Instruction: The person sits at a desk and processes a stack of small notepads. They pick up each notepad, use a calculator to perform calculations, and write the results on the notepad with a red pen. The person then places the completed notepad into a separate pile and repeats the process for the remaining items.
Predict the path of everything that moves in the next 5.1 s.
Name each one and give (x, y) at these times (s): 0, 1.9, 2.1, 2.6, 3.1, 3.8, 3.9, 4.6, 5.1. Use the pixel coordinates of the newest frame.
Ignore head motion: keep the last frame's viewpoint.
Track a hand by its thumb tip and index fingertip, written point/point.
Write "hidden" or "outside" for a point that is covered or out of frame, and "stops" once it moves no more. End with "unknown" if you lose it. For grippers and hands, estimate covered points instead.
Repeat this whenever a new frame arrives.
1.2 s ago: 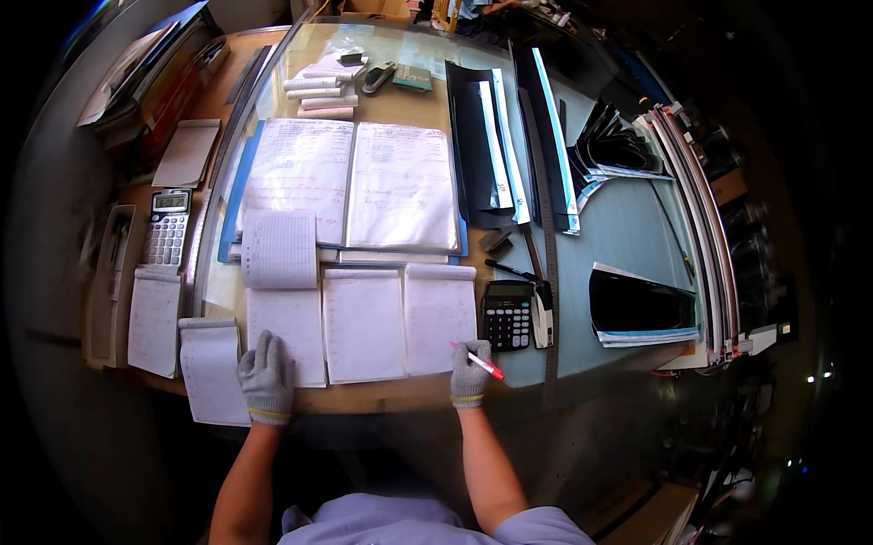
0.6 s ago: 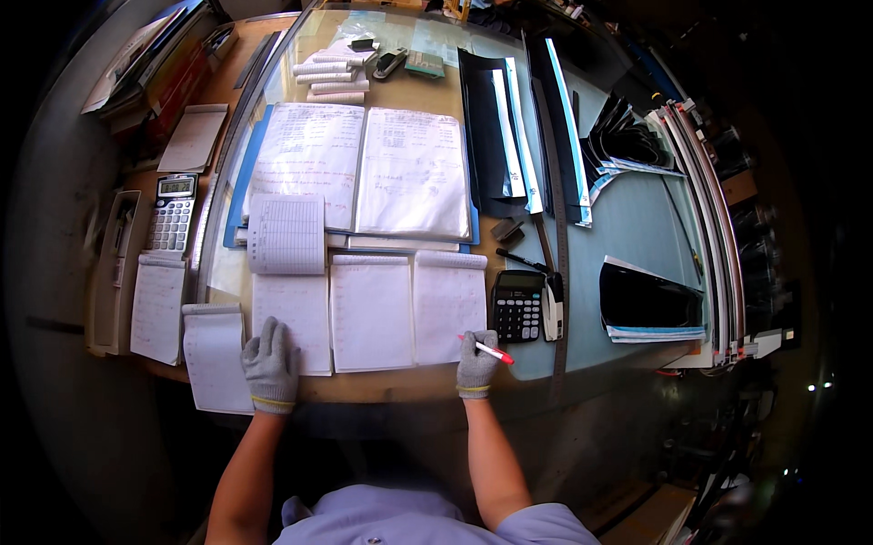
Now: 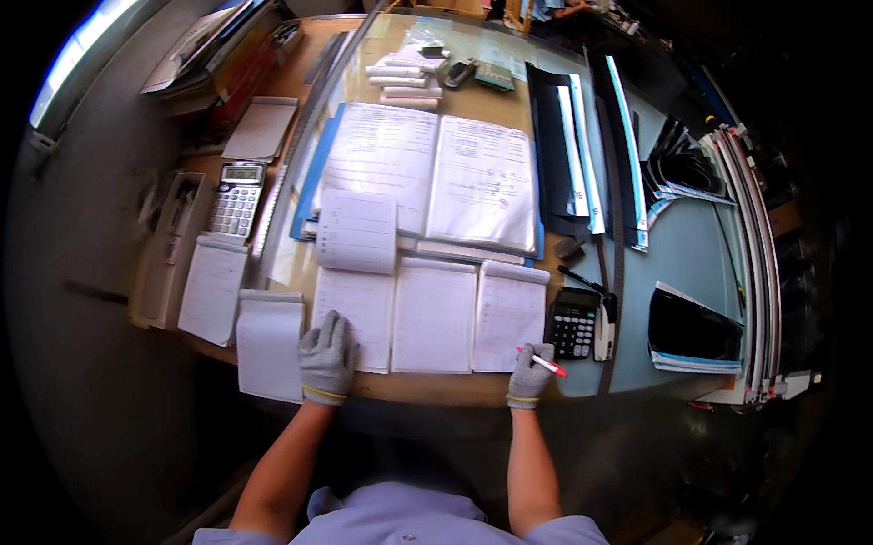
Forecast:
red and white pen: (543, 362) (576, 343) (574, 339) (572, 339) (572, 339) (571, 340) (571, 340) (548, 374) (566, 361)
right hand: (528, 345)/(530, 354) (579, 332)/(587, 320) (571, 331)/(582, 319) (572, 334)/(581, 321) (572, 333)/(581, 321) (570, 333)/(580, 322) (570, 333)/(581, 322) (549, 366)/(555, 359) (566, 350)/(572, 343)

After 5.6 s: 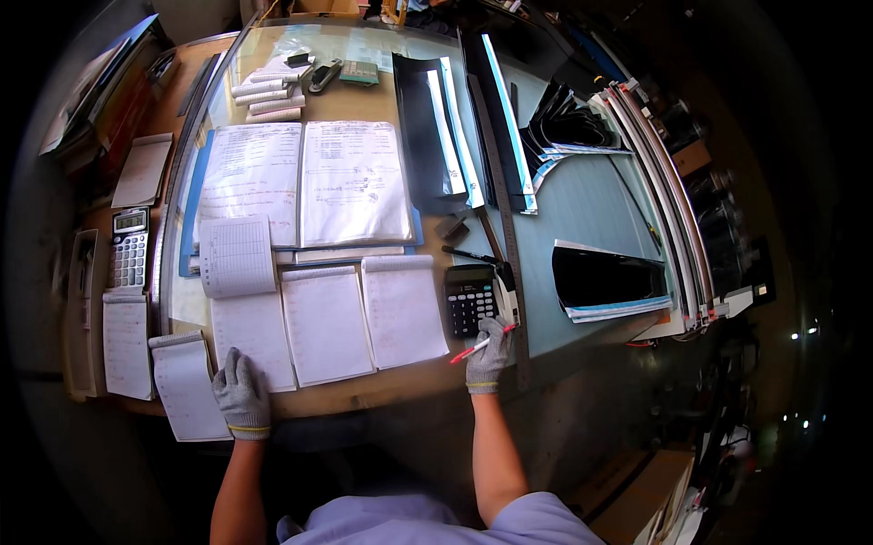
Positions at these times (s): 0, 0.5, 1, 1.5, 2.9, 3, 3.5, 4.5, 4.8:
red and white pen: (482, 343) (480, 334) (467, 356) (454, 355) (453, 349) (452, 349) (464, 352) (466, 354) (485, 337)
right hand: (479, 332)/(482, 322) (477, 325)/(487, 316) (455, 332)/(447, 326) (431, 338)/(434, 338) (432, 336)/(432, 339) (431, 335)/(432, 339) (444, 336)/(444, 332) (461, 339)/(465, 333) (483, 324)/(484, 316)

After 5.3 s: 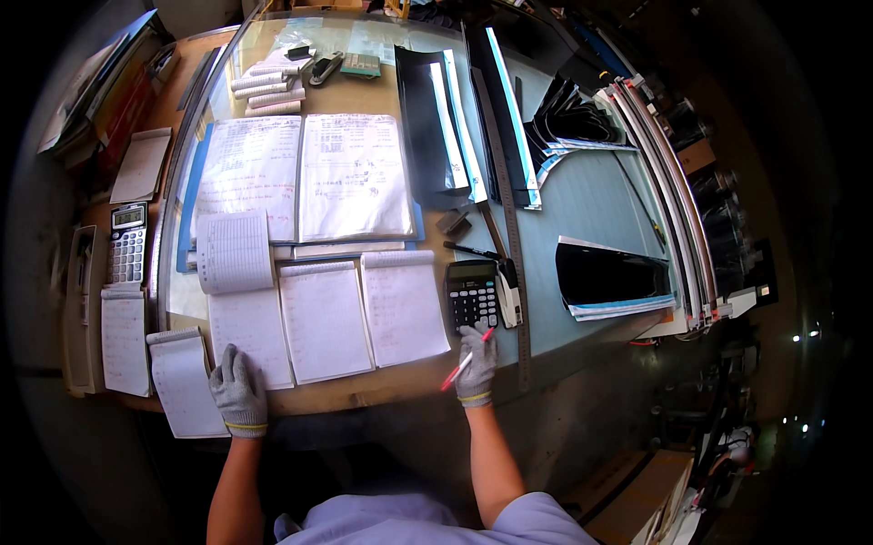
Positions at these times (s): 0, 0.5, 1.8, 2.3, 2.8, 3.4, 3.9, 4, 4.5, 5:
red and white pen: (467, 360) (469, 334) (492, 345) (495, 344) (497, 343) (503, 348) (211, 349) (202, 345) (220, 355) (318, 366)
small white spiral notepad: (186, 384) (186, 384) (186, 384) (186, 384) (186, 384) (186, 384) (186, 384) (190, 383) (197, 392) (257, 352)
left hand: (253, 372)/(237, 352) (254, 371)/(238, 353) (260, 370)/(243, 352) (264, 369)/(247, 351) (265, 368)/(248, 351) (263, 368)/(248, 351) (187, 414)/(173, 403) (177, 418)/(163, 409) (184, 405)/(161, 381) (237, 374)/(236, 361)
right hand: (465, 344)/(466, 339) (469, 321)/(469, 313) (496, 336)/(496, 335) (507, 332)/(499, 334) (504, 333)/(501, 332) (510, 339)/(507, 332) (207, 336)/(198, 327) (200, 336)/(193, 327) (215, 348)/(207, 339) (314, 363)/(310, 344)

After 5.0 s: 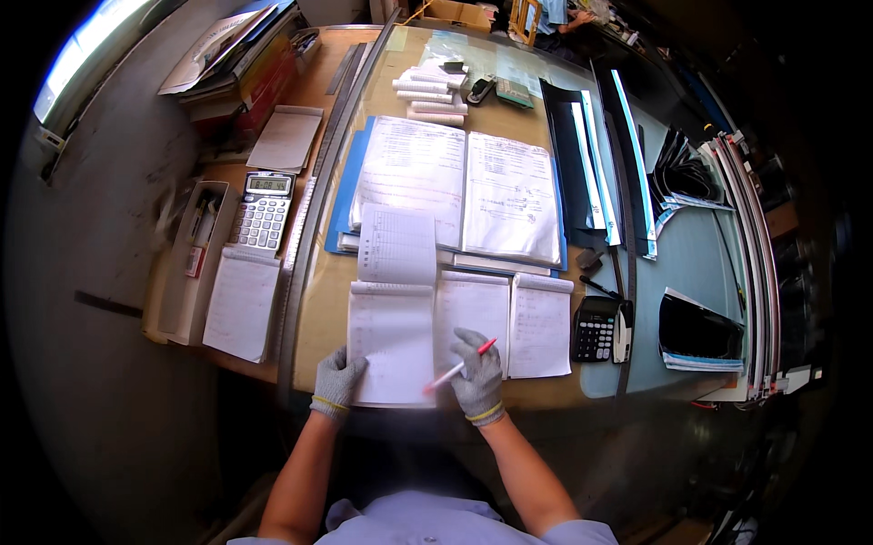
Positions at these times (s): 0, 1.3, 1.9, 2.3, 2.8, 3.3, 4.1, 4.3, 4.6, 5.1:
red and white pen: (458, 368) (498, 388) (490, 341) (487, 359) (482, 365) (482, 377) (486, 376) (492, 374) (484, 373) (481, 373)
left hand: (365, 361)/(363, 348) (441, 397)/(442, 365) (441, 399)/(444, 367) (440, 399)/(444, 366) (439, 403)/(443, 377) (442, 397)/(444, 380) (442, 397)/(444, 377) (443, 400)/(446, 378) (430, 374)/(426, 341) (387, 378)/(374, 348)
right hand: (452, 364)/(458, 346) (488, 371)/(490, 368) (465, 328)/(467, 324) (462, 342)/(465, 341) (461, 345)/(465, 347) (457, 359)/(462, 363) (462, 359)/(464, 364) (471, 359)/(471, 354) (475, 355)/(474, 342) (476, 355)/(472, 344)

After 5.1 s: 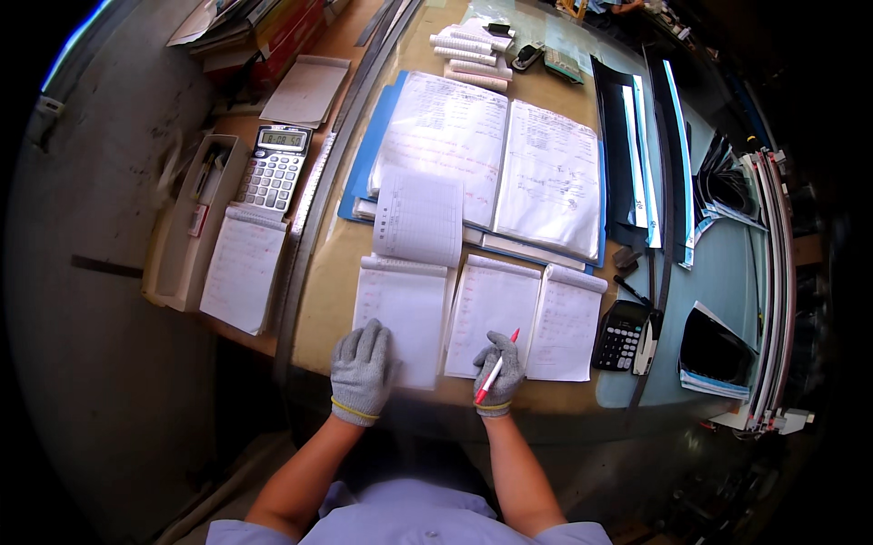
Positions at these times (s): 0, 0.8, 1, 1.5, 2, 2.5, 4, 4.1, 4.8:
red and white pen: (496, 368) (484, 366) (482, 365) (613, 350) (612, 348) (610, 347) hidden (609, 344) (609, 344)
right hand: (494, 348)/(491, 335) (484, 349)/(482, 332) (482, 346)/(480, 332) (590, 341)/(626, 329) stops

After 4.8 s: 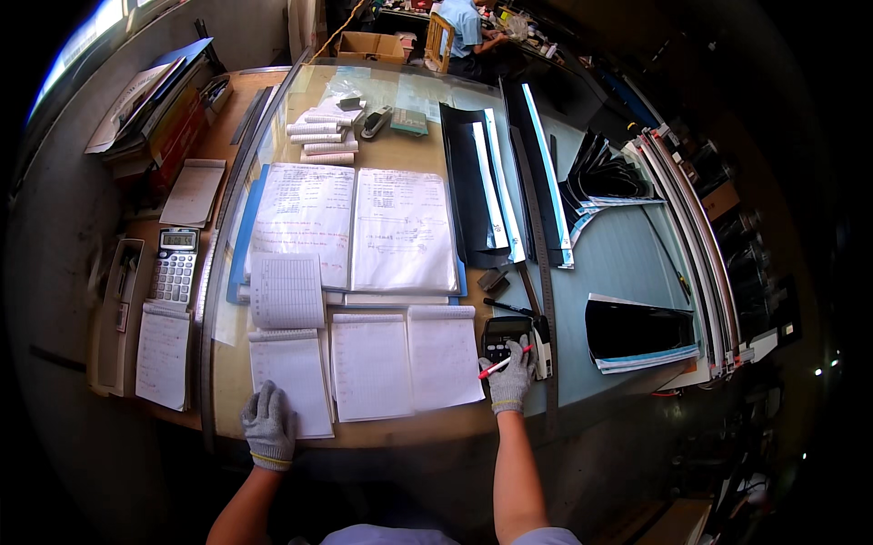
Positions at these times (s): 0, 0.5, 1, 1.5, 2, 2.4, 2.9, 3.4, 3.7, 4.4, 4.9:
red and white pen: (505, 361) (505, 362) (505, 362) (505, 362) (504, 363) (508, 389) (493, 399) (501, 390) (505, 386) (512, 397) (516, 379)
right hand: (481, 364)/(510, 344) (481, 365)/(510, 344) (481, 365)/(510, 344) (481, 364)/(510, 344) (481, 365)/(509, 344) (500, 379)/(509, 370) (493, 387)/(493, 382) (498, 381)/(502, 375) (504, 375)/(508, 368) (512, 389)/(518, 375) (516, 370)/(527, 355)

